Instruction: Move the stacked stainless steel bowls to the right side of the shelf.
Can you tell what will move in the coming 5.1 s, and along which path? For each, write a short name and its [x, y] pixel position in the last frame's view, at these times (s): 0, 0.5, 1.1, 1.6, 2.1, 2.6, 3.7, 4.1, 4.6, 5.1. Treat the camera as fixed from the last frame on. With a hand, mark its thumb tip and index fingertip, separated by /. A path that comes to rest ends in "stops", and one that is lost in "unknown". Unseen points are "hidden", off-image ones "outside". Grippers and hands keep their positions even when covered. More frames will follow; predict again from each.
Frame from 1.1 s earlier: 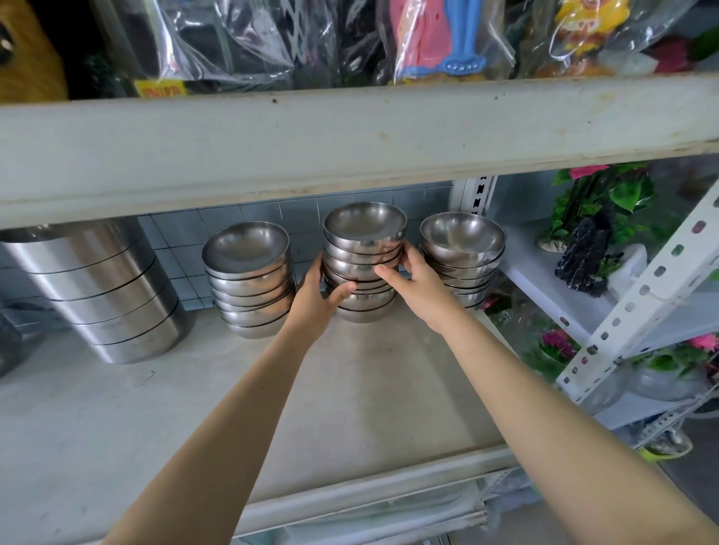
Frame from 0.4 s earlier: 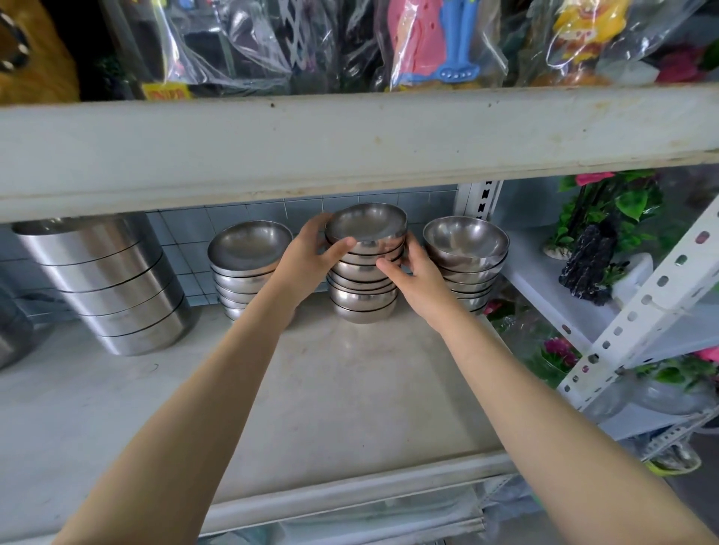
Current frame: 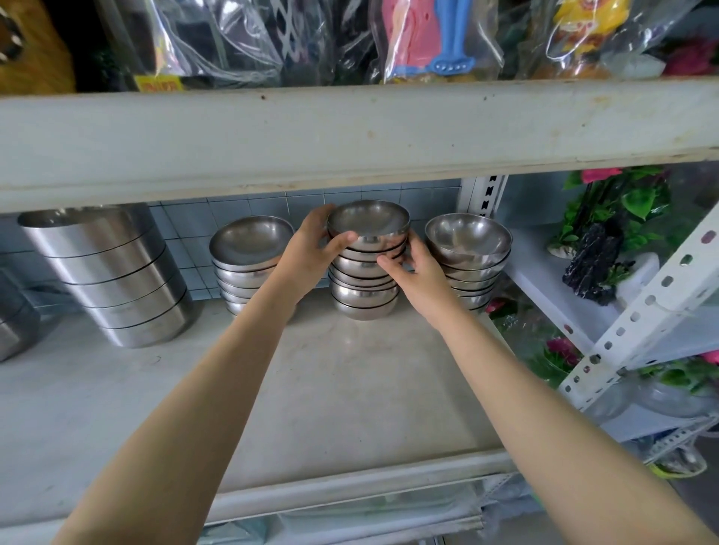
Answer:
stack of small steel bowls: [250, 264] [250, 264] [243, 273] [249, 272] [253, 274] [254, 276] [262, 274] stops
left hand: [355, 234]/[333, 206] [252, 322]/[233, 286] [255, 306]/[236, 279] [253, 297]/[228, 276] [256, 295]/[235, 276] [270, 310]/[238, 286] [268, 307]/[231, 280] [227, 308]/[203, 293] [371, 334]/[319, 298] [384, 307]/[341, 283]
right hand: [374, 257]/[390, 231] [361, 298]/[369, 276] [240, 288]/[284, 257] [251, 282]/[284, 250] [256, 276]/[280, 253] [259, 278]/[276, 261] [258, 288]/[279, 257] [326, 273]/[337, 257] [441, 309]/[508, 288] [452, 312]/[489, 272]

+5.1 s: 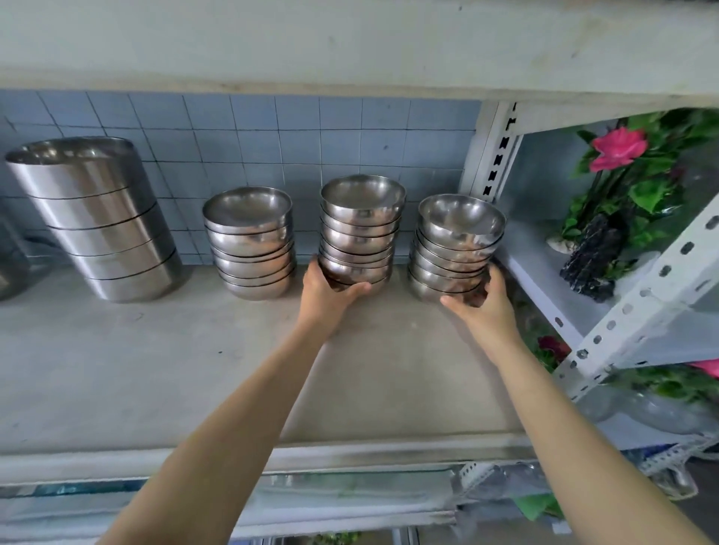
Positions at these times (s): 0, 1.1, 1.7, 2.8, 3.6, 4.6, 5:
tall stack of large steel bowls: [101, 219] [101, 219] [101, 219] [110, 217] [125, 215] stops
tall stack of large steel bowls: [9, 256] [9, 256] [9, 256] [9, 256] [9, 256] [40, 222] [40, 224]
left hand: [372, 286]/[331, 259] [296, 320]/[275, 293] [18, 238]/outside [57, 239]/[82, 234] outside outside outside
right hand: [441, 297]/[484, 261] [386, 305]/[406, 271] [94, 221]/[165, 197] [111, 235]/[159, 220] [10, 250]/[41, 241] outside/[12, 200] outside/[14, 196]

